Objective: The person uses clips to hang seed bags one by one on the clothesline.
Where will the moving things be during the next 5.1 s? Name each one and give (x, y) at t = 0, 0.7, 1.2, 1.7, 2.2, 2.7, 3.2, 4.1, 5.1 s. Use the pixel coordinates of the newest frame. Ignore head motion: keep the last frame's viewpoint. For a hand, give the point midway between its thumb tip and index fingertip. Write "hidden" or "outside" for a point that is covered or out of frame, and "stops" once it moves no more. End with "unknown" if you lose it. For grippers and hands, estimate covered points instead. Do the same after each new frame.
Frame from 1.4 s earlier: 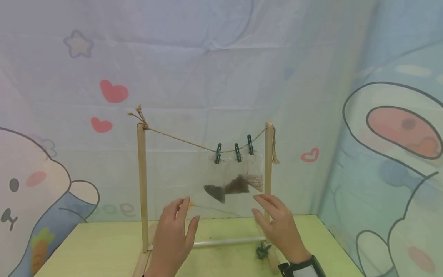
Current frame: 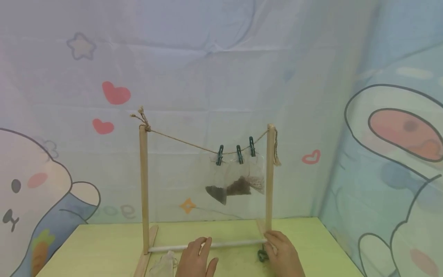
dark green plastic clip: (262, 255) (262, 255) (264, 255) (264, 254) (262, 251) (261, 252) (253, 246) (220, 260) (228, 258)
left hand: (223, 238) (243, 260) (242, 260) (240, 260) stops
right hand: (267, 230) (270, 242) (271, 250) (273, 252) (269, 246) (267, 256) (260, 246) (236, 252) (240, 244)

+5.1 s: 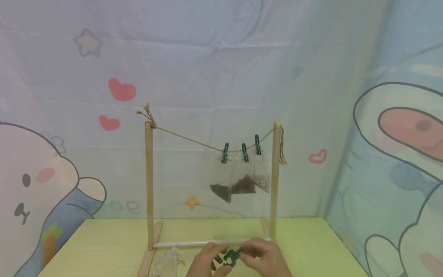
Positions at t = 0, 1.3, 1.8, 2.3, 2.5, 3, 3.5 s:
dark green plastic clip: (233, 256) (239, 251) (238, 252) (238, 250) (238, 247) (242, 236) (241, 211)
white mesh bag of dark seeds: (167, 264) (174, 262) (174, 264) (173, 267) (176, 265) (190, 255) (198, 243)
left hand: (235, 243) (182, 248) (182, 251) (183, 251) (188, 245) (198, 229) (206, 215)
right hand: (245, 242) (248, 238) (247, 238) (248, 238) (249, 236) (254, 227) (255, 207)

